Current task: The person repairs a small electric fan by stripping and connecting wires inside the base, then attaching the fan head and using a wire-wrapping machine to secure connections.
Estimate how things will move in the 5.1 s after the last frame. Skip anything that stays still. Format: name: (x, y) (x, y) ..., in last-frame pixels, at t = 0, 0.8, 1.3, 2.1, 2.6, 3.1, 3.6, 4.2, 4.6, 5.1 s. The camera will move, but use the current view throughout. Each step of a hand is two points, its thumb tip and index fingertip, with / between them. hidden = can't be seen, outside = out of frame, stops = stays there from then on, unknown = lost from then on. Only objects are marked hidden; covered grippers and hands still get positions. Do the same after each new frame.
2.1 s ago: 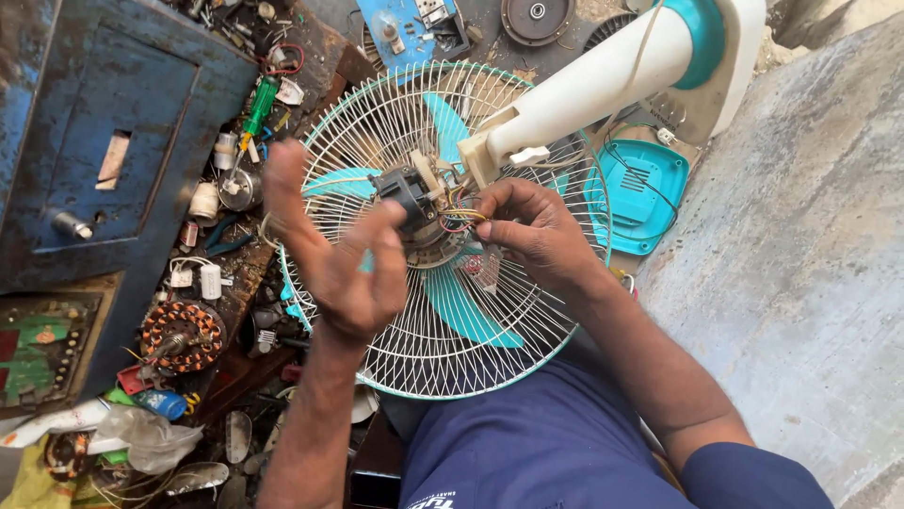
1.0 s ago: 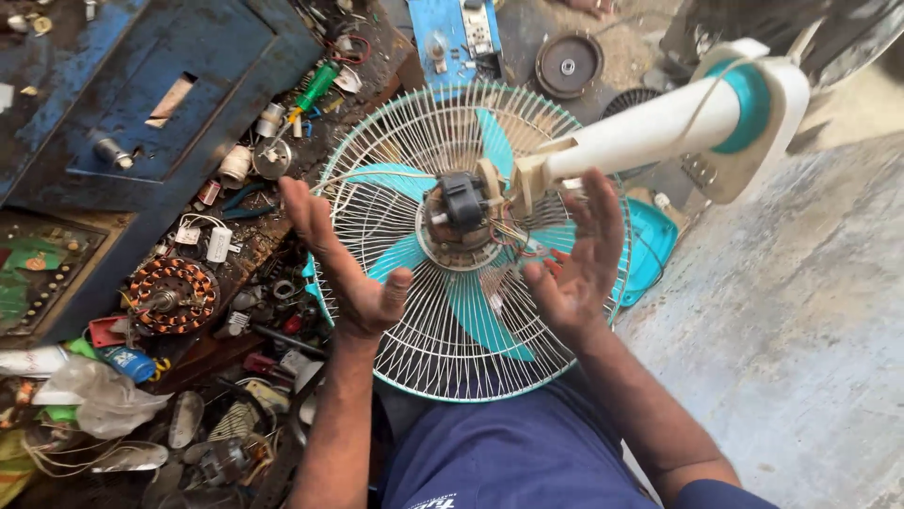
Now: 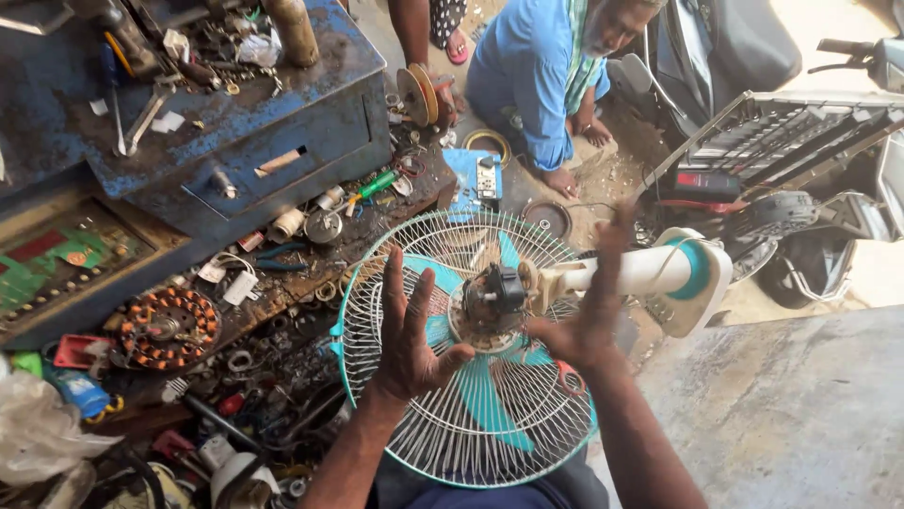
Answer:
white and teal table fan: (497, 311) (497, 311) (497, 311) (497, 311) (497, 311) (497, 311) (497, 311) (519, 326) (509, 316) (582, 246)
left hand: (466, 355)/(428, 269) (482, 350)/(448, 266) (484, 347)/(453, 264) (465, 346)/(434, 264) (476, 351)/(445, 264) (501, 354)/(470, 267) (497, 356)/(469, 269) (417, 345)/(373, 294) (370, 364)/(329, 328) (526, 354)/(534, 324)
right hand: (527, 322)/(603, 224) (694, 263)/(624, 205) (591, 282)/(537, 253) (726, 489)/(878, 476) (631, 319)/(726, 280) (569, 337)/(629, 267) (594, 310)/(574, 261) (575, 333)/(567, 294) (580, 323)/(566, 305) (646, 307)/(654, 288)

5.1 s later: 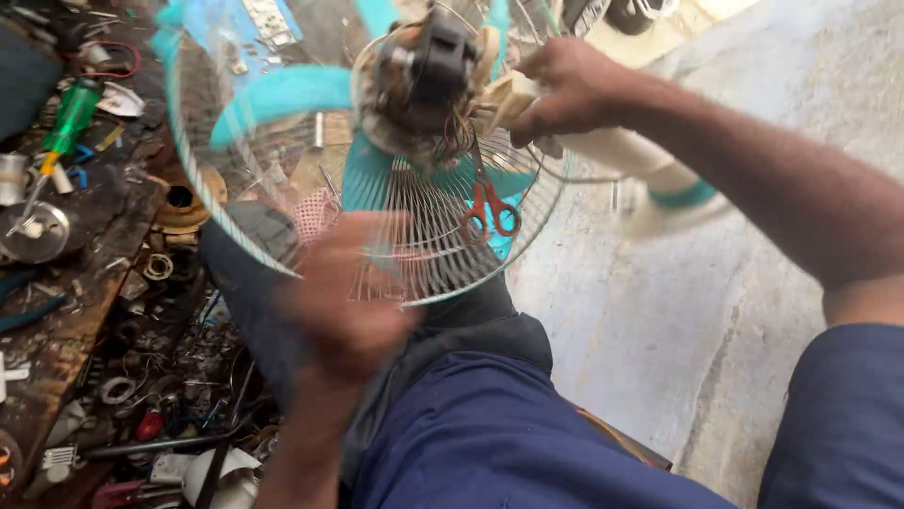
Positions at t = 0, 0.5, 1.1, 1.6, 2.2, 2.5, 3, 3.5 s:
white and teal table fan: (417, 106) (498, 68) (484, 88) (482, 107) (470, 93) stops
orange-handled scissors: (487, 201) (410, 240) (240, 330) (232, 323) (223, 329) (271, 313) (220, 365) hidden
left hand: (411, 283)/(401, 255) (421, 234)/(423, 224) (234, 332)/(231, 322) (226, 322)/(229, 323) (213, 331)/(214, 325) (283, 318)/(263, 298) (244, 365)/(190, 350) (28, 286)/outside
right hand: (521, 136)/(522, 106) (526, 102)/(533, 94) (482, 89)/(490, 96) (477, 102)/(486, 107) (504, 91)/(525, 71) (391, 219)/(392, 191) (290, 408)/(240, 360) (338, 296)/(324, 266)

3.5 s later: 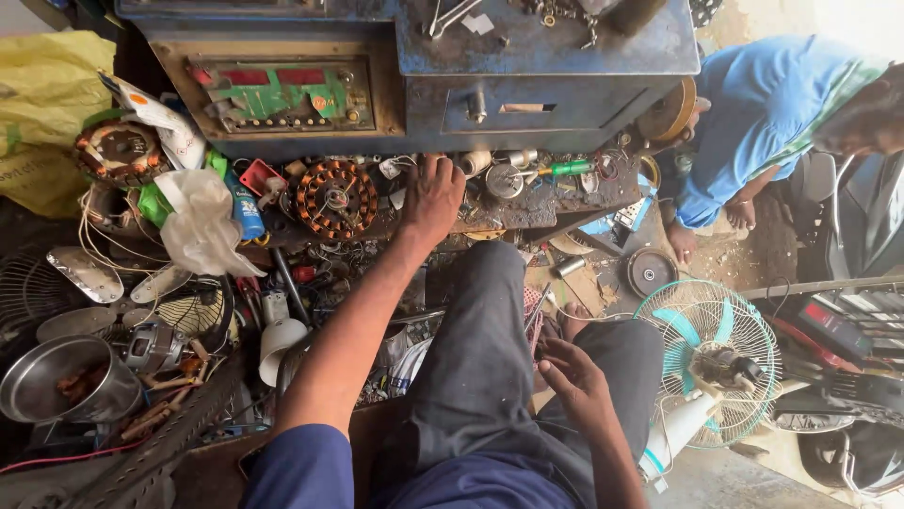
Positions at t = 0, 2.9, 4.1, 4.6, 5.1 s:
left hand: (450, 186)/(453, 168) outside outside outside (458, 61)/(449, 38)
right hand: (543, 364)/(546, 340) (636, 63)/(668, 12) outside outside outside

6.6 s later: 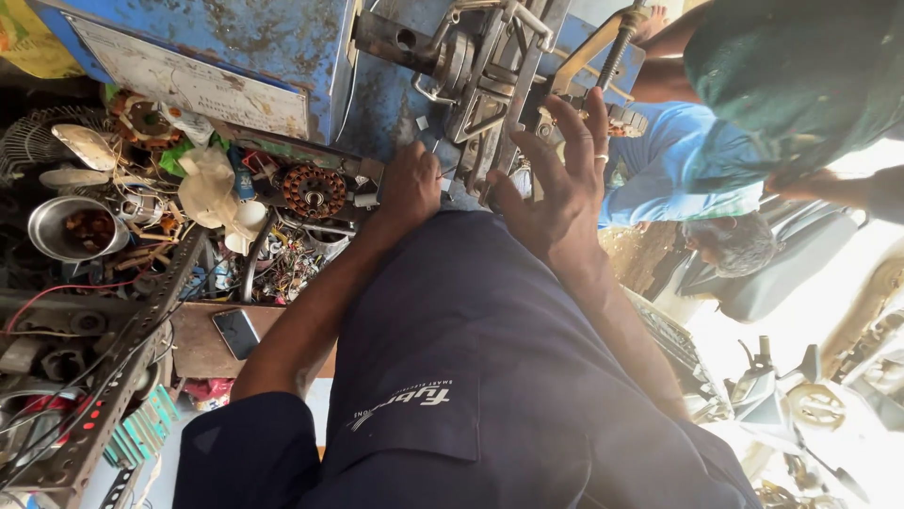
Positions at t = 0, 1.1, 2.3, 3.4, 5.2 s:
metal coil former plates: hidden hidden (609, 182) (673, 205) hidden
small metal nut: hidden hidden (448, 18) (310, 16) hidden
winding machine rotating arm: (466, 64) (466, 64) (429, 27) (461, 76) (461, 76)
left hand: (436, 172)/(431, 167) (443, 148)/(444, 103) (475, 6)/(466, 8) outside unknown
right hand: (498, 174)/(519, 134) (475, 155)/(486, 135) (568, 186)/(574, 156) (672, 194)/(676, 188) (667, 217)/(664, 219)

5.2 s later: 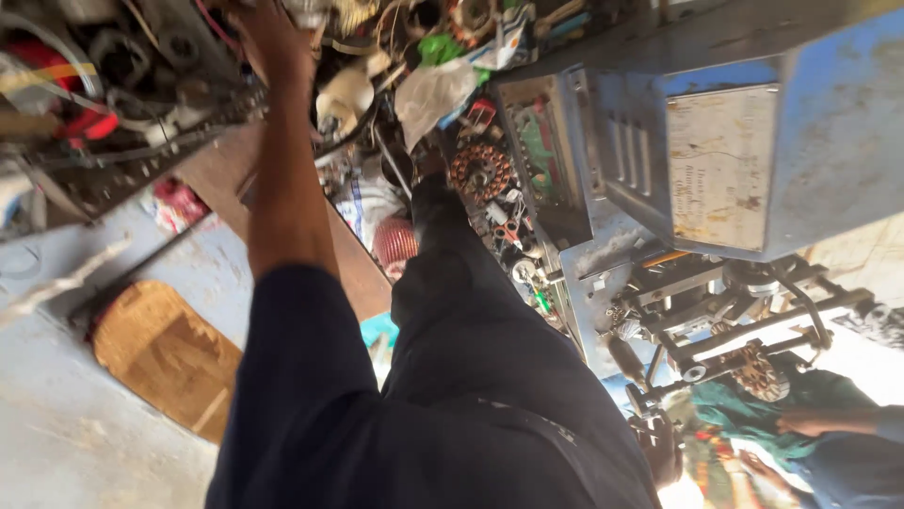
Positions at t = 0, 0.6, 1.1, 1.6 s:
small metal nut: hidden (659, 286) (721, 322) (813, 374)
right hand: (668, 426)/(661, 424) (732, 442)/(739, 440) unknown

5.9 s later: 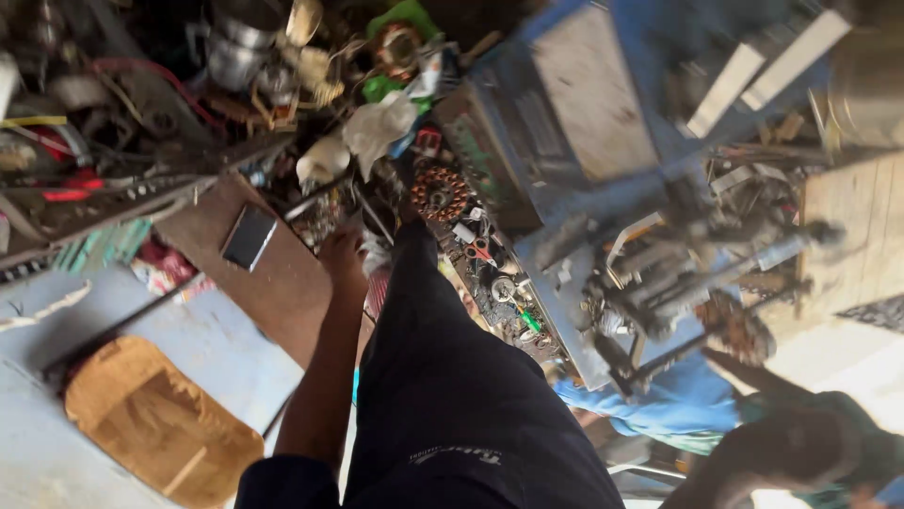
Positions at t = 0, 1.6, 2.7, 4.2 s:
left hand: (354, 222)/(352, 218) outside (595, 137)/(587, 109) (529, 235)/(538, 229)
right hand: (799, 408)/(838, 416) (647, 128)/(730, 110) (623, 466)/(637, 461) (639, 384)/(644, 379)

